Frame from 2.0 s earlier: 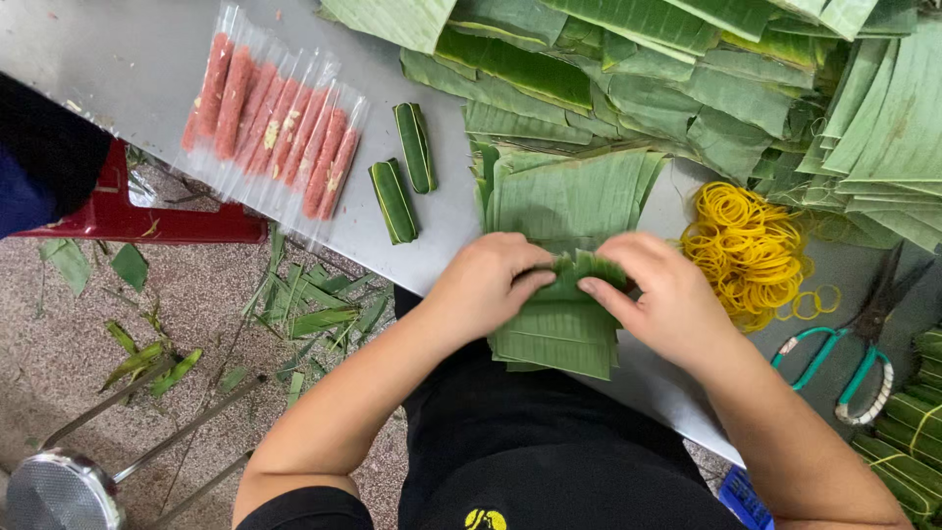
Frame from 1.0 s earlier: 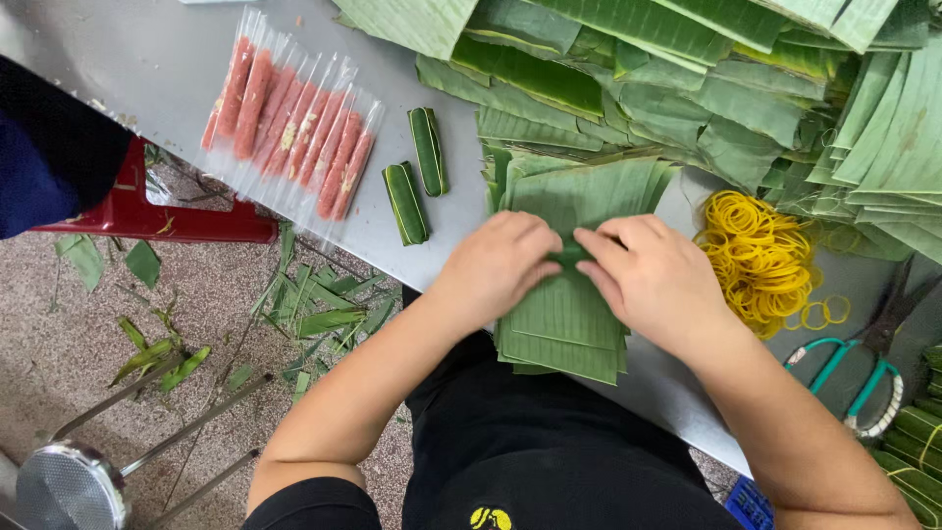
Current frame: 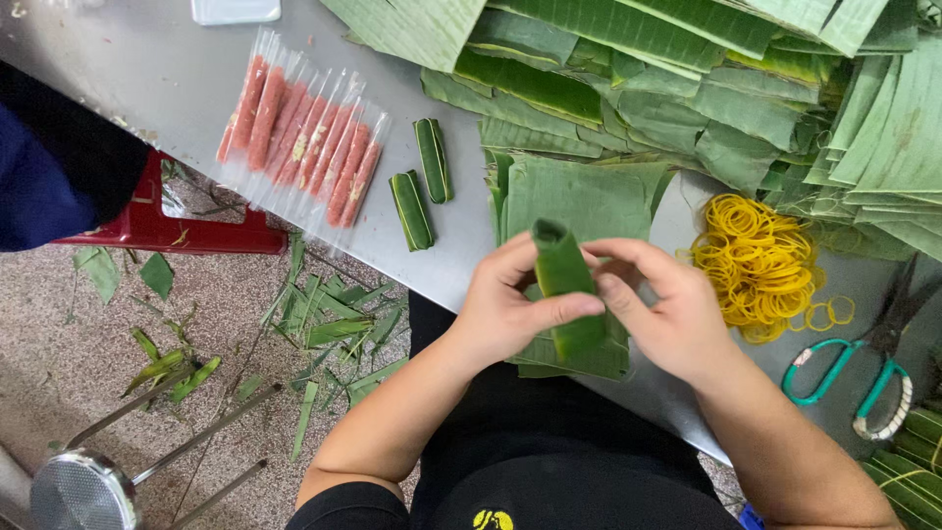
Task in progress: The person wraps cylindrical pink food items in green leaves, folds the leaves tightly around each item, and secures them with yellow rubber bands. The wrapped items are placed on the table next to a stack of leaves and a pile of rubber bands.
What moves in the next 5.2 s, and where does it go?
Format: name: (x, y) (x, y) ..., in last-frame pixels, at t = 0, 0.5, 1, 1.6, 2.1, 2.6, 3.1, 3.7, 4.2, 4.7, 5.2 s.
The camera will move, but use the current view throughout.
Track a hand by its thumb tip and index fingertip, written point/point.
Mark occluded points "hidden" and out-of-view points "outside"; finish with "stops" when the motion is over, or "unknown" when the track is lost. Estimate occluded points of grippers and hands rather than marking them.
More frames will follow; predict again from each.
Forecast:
banana leaf roll: (568, 291) (595, 321) (579, 316) (629, 357) (630, 335) (607, 361) (599, 356) (609, 357) (606, 347) (609, 375) (554, 303)
yellow rubber band: hidden hidden hidden hidden hidden hidden hidden (809, 254) (724, 279) (633, 306) (540, 294)
left hand: (596, 309)/(590, 260) (582, 378)/(594, 239) (584, 350)/(574, 262) (605, 355)/(643, 338) (593, 358)/(642, 305) (603, 417)/(607, 300) (591, 424)/(597, 283) (600, 423)/(604, 289) (597, 417)/(596, 282) (582, 423)/(596, 304) (553, 354)/(569, 247)
right hand: (598, 288)/(593, 237) (592, 379)/(602, 279) (581, 366)/(579, 301) (585, 364)/(593, 331) (656, 326)/(632, 312) (679, 279)/(670, 271) (783, 255)/(794, 243) (826, 255)/(827, 262) (808, 245)/(811, 229) (625, 337)/(615, 340) (560, 390)/(563, 353)

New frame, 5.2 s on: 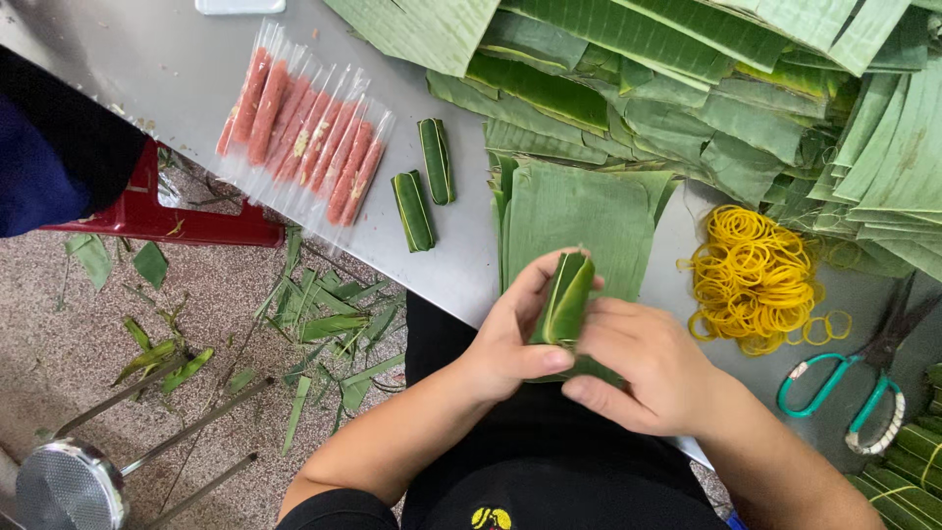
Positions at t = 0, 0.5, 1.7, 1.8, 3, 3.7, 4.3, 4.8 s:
banana leaf roll: (565, 305) (562, 344) (446, 202) (446, 199) hidden (426, 202) stops
yellow rubber band: (553, 294) (609, 287) hidden hidden hidden hidden hidden hidden
stack of pale banana leaves: (419, 29) (419, 29) (419, 29) (420, 26) (514, 71) hidden hidden hidden
torn banana leaf piece: hidden hidden hidden hidden (368, 147) (134, 216) (491, 188) (352, 188)
left hand: (567, 355)/(583, 249) (588, 372)/(531, 318) (454, 262)/(467, 198) (459, 261)/(464, 201) (329, 141)/(353, 110) (106, 194)/(123, 172) (507, 236)/(519, 217) (367, 199)/(378, 168)
right hand: (572, 391)/(576, 354) (593, 313)/(589, 246) (517, 123)/(498, 112) (458, 60)/(453, 79) (592, 67)/(578, 65) unknown

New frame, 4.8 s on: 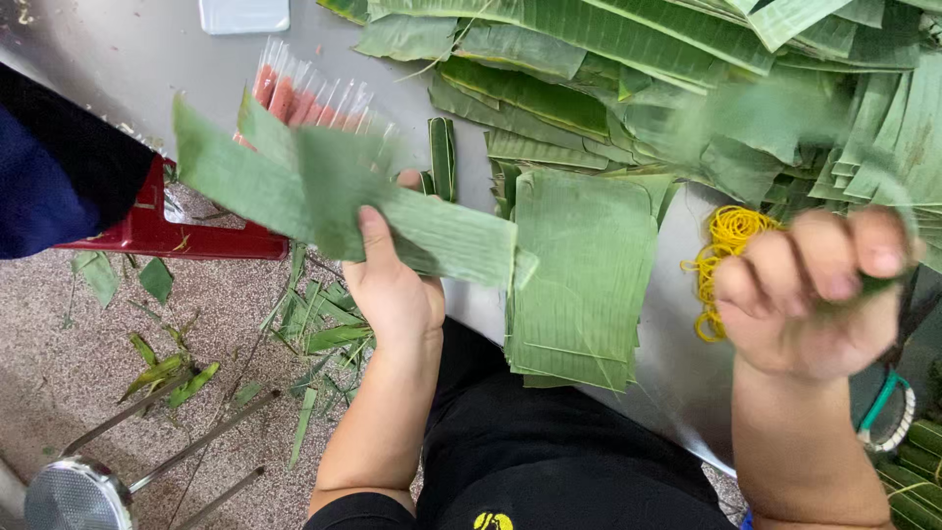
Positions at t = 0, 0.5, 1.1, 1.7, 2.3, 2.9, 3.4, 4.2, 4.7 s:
torn banana leaf piece: (353, 206) (645, 302) (569, 335) (582, 347) (588, 267) (587, 266) stops
pink sausage in plastic sleeve: (353, 192) (353, 192) (353, 192) (353, 192) (365, 168) (353, 163) (349, 162) (344, 167) (352, 158)
left hand: (368, 216)/(378, 186) (579, 348)/(602, 330) (583, 312)/(607, 303) (554, 365)/(556, 345) (376, 195)/(358, 191) (348, 175)/(337, 150) (315, 113)/(320, 122) (354, 216)/(345, 196) (348, 195)/(344, 154)
right hand: (908, 252)/(885, 281) (636, 283)/(623, 237) (592, 397)/(562, 379) (601, 338)/(582, 316) (555, 356)/(547, 303) (556, 323)/(553, 292) stops

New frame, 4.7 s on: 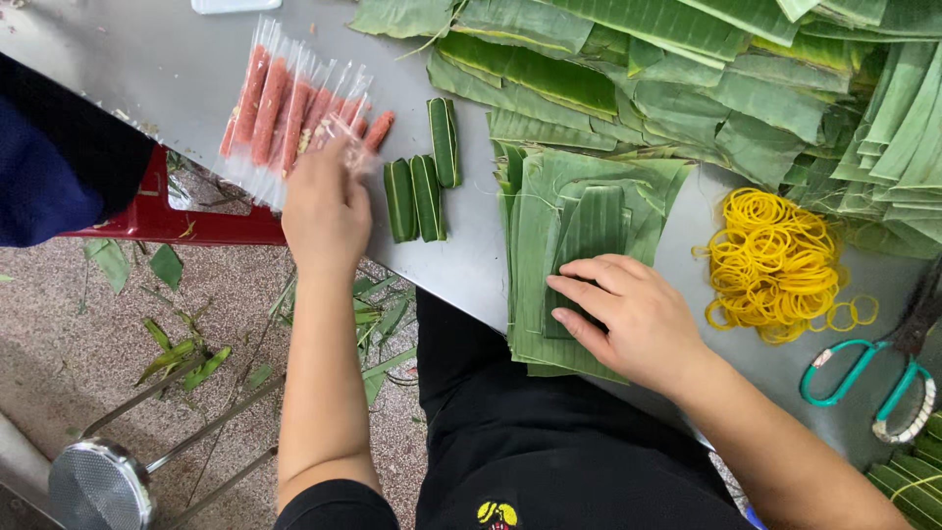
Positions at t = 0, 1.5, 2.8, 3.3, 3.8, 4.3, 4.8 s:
torn banana leaf piece: (592, 247) (591, 253) (615, 252) stops
pink sausage in plastic sleeve: (350, 140) (354, 131) (547, 256) (589, 288) (594, 305) stops
left hand: (348, 179)/(342, 136) (371, 118)/(325, 72) (551, 235)/(548, 225) (552, 262)/(566, 262) (539, 299)/(545, 291) (536, 305)/(546, 288) (561, 297)/(536, 305)
right hand: (560, 315)/(553, 282) (566, 302)/(569, 283) (593, 321)/(585, 250) (632, 291)/(611, 289) (625, 338)/(606, 307) (634, 334)/(617, 308) (623, 318)/(640, 327)

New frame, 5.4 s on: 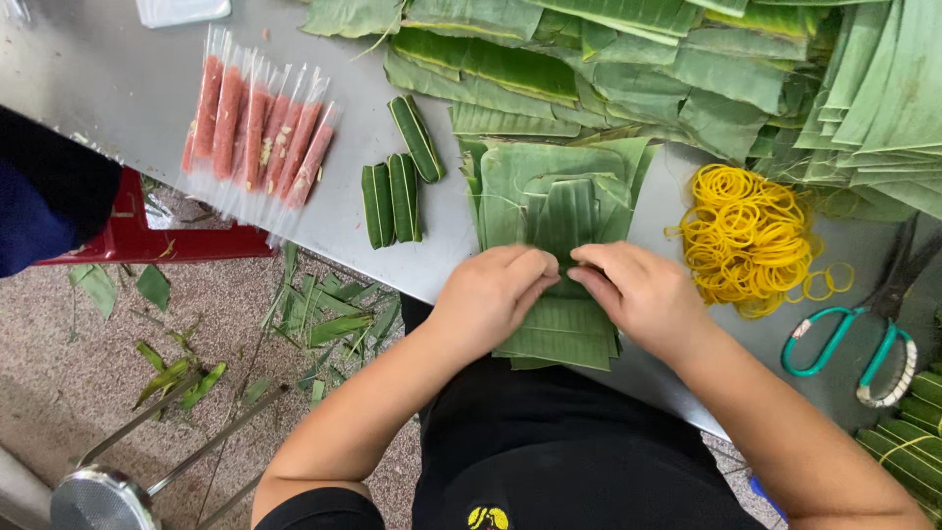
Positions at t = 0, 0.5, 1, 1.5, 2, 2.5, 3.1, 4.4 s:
torn banana leaf piece: (564, 236) (560, 237) (561, 211) (530, 262) (547, 240) hidden hidden hidden
banana leaf wrapper: (558, 302) (558, 302) (558, 302) (539, 231) (542, 222) (543, 209) (545, 161) (537, 337)
left hand: (557, 286)/(552, 270) (543, 278)/(539, 258) (547, 236)/(548, 214) (533, 334)/(546, 307) (538, 259)/(544, 220) (542, 243)/(537, 219) (545, 191)/(544, 150) (559, 341)/(565, 239)
right hand: (567, 281)/(572, 260) (570, 282)/(567, 255) (564, 243)/(564, 221) (561, 290)/(548, 260) (561, 295)/(560, 257) (558, 255)/(557, 225) (566, 209)/(560, 170) (560, 366)/(569, 268)

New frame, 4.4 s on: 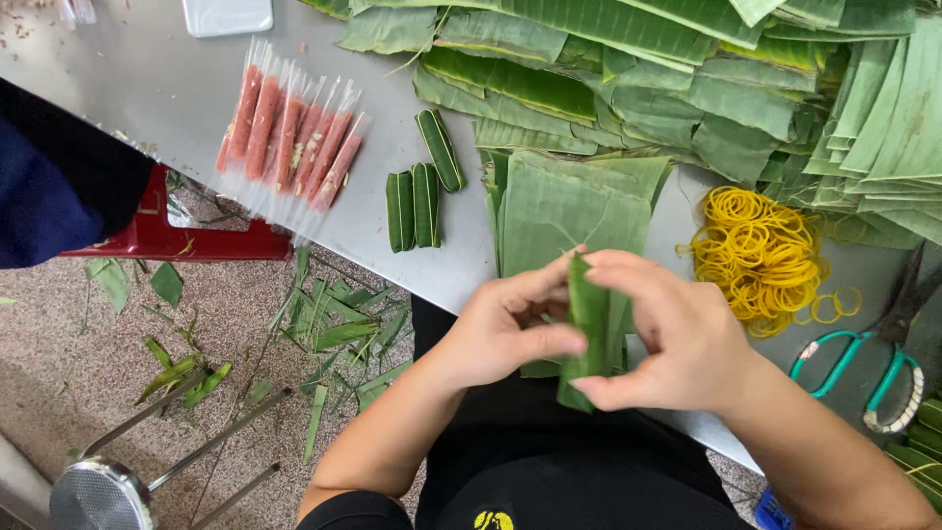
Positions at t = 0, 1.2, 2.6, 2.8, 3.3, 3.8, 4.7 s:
banana leaf wrapper: (586, 331) (563, 333) (610, 318) (614, 337) (603, 347) (554, 283) (562, 313)
yellow rubber band: hidden hidden (752, 241) (717, 255) (617, 295) (562, 295) (596, 326)
left hand: (580, 348)/(589, 250) (568, 377)/(569, 289) (595, 366)/(580, 270) (602, 401)/(595, 282) (582, 393)/(582, 288) (556, 307)/(574, 248) (578, 364)/(569, 248)
right hand: (580, 373)/(594, 277) (572, 368)/(577, 307) (754, 240)/(766, 245) (730, 262)/(742, 255) (618, 325)/(616, 332) (567, 372)/(568, 344) (592, 344)/(566, 287)

